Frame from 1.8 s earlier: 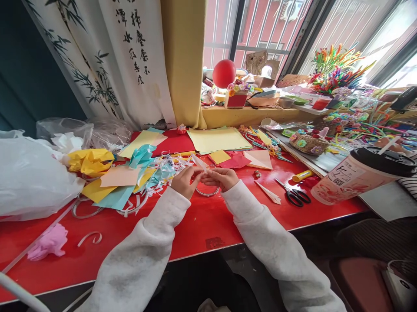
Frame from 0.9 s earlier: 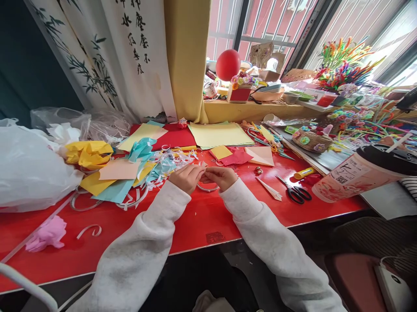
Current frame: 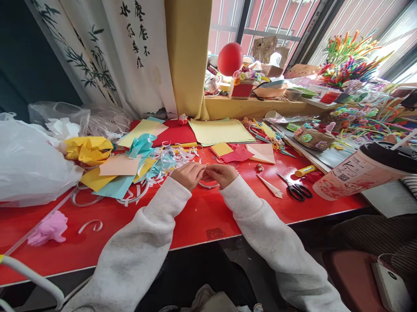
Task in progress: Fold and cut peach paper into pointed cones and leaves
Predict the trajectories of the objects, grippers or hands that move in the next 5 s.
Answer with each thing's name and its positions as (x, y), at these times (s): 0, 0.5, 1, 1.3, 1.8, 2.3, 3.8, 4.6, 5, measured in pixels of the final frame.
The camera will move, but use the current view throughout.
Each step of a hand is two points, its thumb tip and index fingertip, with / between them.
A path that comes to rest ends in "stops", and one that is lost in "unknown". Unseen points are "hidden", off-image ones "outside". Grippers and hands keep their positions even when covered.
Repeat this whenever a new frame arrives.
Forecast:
peach paper cone: (205, 169) (205, 168) (206, 166) (205, 167) (205, 167) (202, 165) (213, 174) (257, 212) (259, 213)
left hand: (202, 170)/(205, 166) (202, 170)/(205, 166) (202, 172)/(205, 167) (203, 171)/(205, 168) (201, 171)/(204, 168) (197, 166)/(199, 164) (146, 150)/(143, 141) (233, 203)/(245, 198) (239, 207)/(250, 204)
right hand: (205, 170)/(202, 171) (206, 170)/(203, 172) (206, 172)/(201, 172) (206, 172)/(201, 172) (206, 172)/(201, 174) (205, 173)/(203, 174) (221, 182)/(219, 184) (266, 217)/(266, 229) (270, 222)/(267, 219)

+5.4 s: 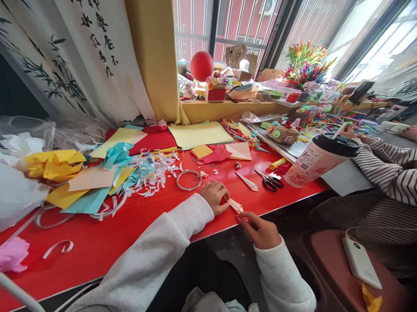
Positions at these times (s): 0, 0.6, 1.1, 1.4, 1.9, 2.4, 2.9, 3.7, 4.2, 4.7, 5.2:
peach paper cone: (235, 205) (236, 185) (229, 183) (204, 185) (187, 184) (186, 181) (189, 183) (193, 190) (192, 191) (190, 186) (188, 185)
left hand: (227, 203)/(227, 198) (225, 181)/(231, 181) (226, 177)/(220, 175) (203, 177)/(198, 166) (190, 176)/(187, 178) (188, 172)/(185, 177) (186, 180)/(182, 171) (190, 193)/(196, 190) (190, 191)/(194, 191) (189, 185)/(187, 172) (186, 186)/(181, 166)
right hand: (241, 219)/(238, 218) (250, 185)/(255, 182) (234, 189)/(234, 183) (209, 190)/(208, 191) (187, 194)/(188, 198) (191, 197)/(190, 196) (195, 194)/(193, 193) (194, 196)/(193, 194) (193, 196)/(192, 194) (194, 197)/(192, 194) (194, 198)/(190, 197)

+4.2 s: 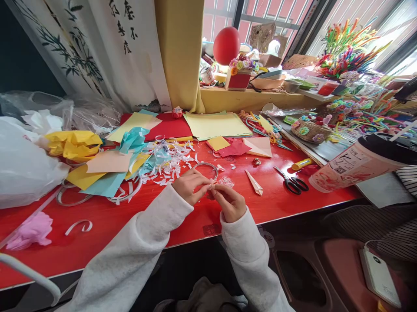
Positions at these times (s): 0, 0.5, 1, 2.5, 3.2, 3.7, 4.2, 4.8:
peach paper cone: (212, 185) (209, 180) (208, 178) (214, 181) (213, 179) (205, 184) (226, 208) (225, 208)
left hand: (211, 186)/(214, 186) (209, 179)/(206, 164) (207, 179)/(201, 157) (210, 187)/(212, 185) (207, 185)/(209, 184) (144, 150)/(146, 150) unknown
right hand: (213, 191)/(211, 189) (215, 192)/(212, 189) (215, 193)/(210, 192) (213, 192)/(205, 189) (212, 193)/(206, 187) (216, 197)/(212, 195) (237, 215)/(235, 228) (222, 193)/(215, 180)

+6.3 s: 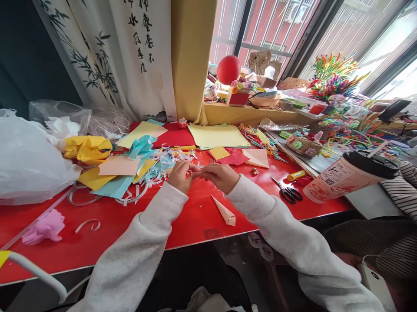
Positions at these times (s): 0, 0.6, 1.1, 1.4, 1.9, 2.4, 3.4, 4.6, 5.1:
peach paper cone: (225, 212) (225, 212) (225, 212) (225, 212) (228, 210) (223, 193) (222, 197) (224, 194) (222, 193)
short white tape strip: (195, 172) (207, 165) hidden hidden hidden hidden hidden hidden hidden
left hand: (201, 171)/(197, 173) (192, 166)/(193, 163) (197, 168)/(194, 168) (204, 177)/(202, 177) (218, 200)/(218, 200) (217, 197)/(219, 198) (218, 197)/(219, 195) (222, 192)/(217, 191) (223, 199)/(219, 198)
right hand: (204, 174)/(199, 178) (211, 161)/(206, 162) (206, 165)/(203, 148) (207, 182)/(204, 161) (228, 217)/(233, 214) (225, 204)/(220, 188) (223, 208)/(216, 192) (225, 207)/(217, 195) (226, 210)/(221, 187)

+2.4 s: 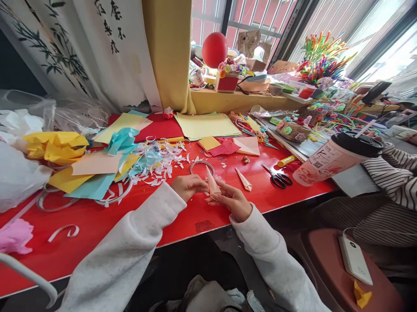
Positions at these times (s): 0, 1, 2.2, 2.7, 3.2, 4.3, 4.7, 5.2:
left hand: (207, 190)/(209, 191) (208, 189)/(208, 188) (212, 184)/(207, 183) (213, 191)/(209, 190) (212, 189)/(210, 190) (210, 182)/(206, 181) (204, 178)/(200, 178) (207, 185)/(212, 183)
right hand: (215, 196)/(210, 179) (213, 201)/(206, 184) (215, 199)/(207, 187) (216, 202)/(210, 178) (214, 199)/(210, 182) (217, 189)/(215, 192) stops

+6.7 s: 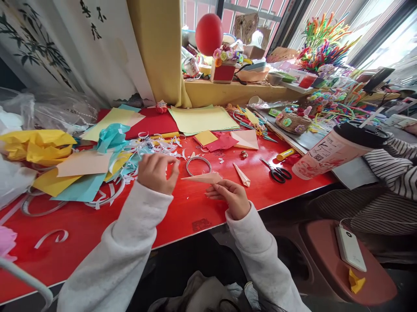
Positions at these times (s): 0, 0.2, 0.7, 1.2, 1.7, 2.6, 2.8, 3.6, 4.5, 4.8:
peach paper cone: (207, 179) (204, 183) (202, 192) stops
thin tape roll: (199, 167) (199, 167) (199, 167) (202, 162) (200, 146) (199, 149) (198, 153) (198, 159) (207, 161) (207, 159)
left hand: (180, 166)/(178, 165) (169, 166)/(164, 171) (178, 172)/(179, 171) (195, 164)/(197, 167) (196, 158)/(192, 148) (195, 157)/(193, 157) (196, 159)/(193, 157) (193, 163)/(199, 167) (194, 165)/(198, 166) (198, 169)/(202, 162)
right hand: (215, 185)/(213, 185) (214, 188)/(213, 189) (222, 197)/(220, 199) (207, 177)/(202, 165) (204, 157)/(200, 153) (200, 160)/(197, 150) (201, 160)/(196, 155) (202, 159)/(200, 160) (206, 179)/(204, 169) (205, 193)/(207, 183)

